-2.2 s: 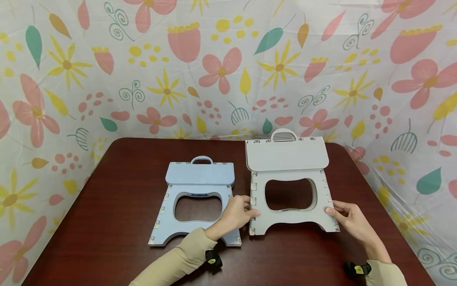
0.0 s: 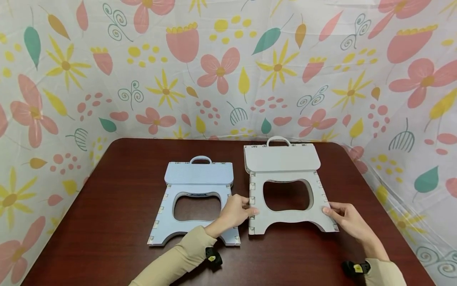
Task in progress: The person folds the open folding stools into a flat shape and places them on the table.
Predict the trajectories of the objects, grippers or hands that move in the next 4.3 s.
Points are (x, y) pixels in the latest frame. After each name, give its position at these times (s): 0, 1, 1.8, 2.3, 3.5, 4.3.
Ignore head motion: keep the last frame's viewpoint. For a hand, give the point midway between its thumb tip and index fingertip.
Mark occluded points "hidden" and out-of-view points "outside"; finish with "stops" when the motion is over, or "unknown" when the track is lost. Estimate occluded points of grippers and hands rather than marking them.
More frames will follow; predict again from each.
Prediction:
gray folding stool: (287, 182) (286, 184) (284, 187) (284, 189) (283, 193) (283, 194)
left hand: (264, 207) (265, 212) (262, 214) stops

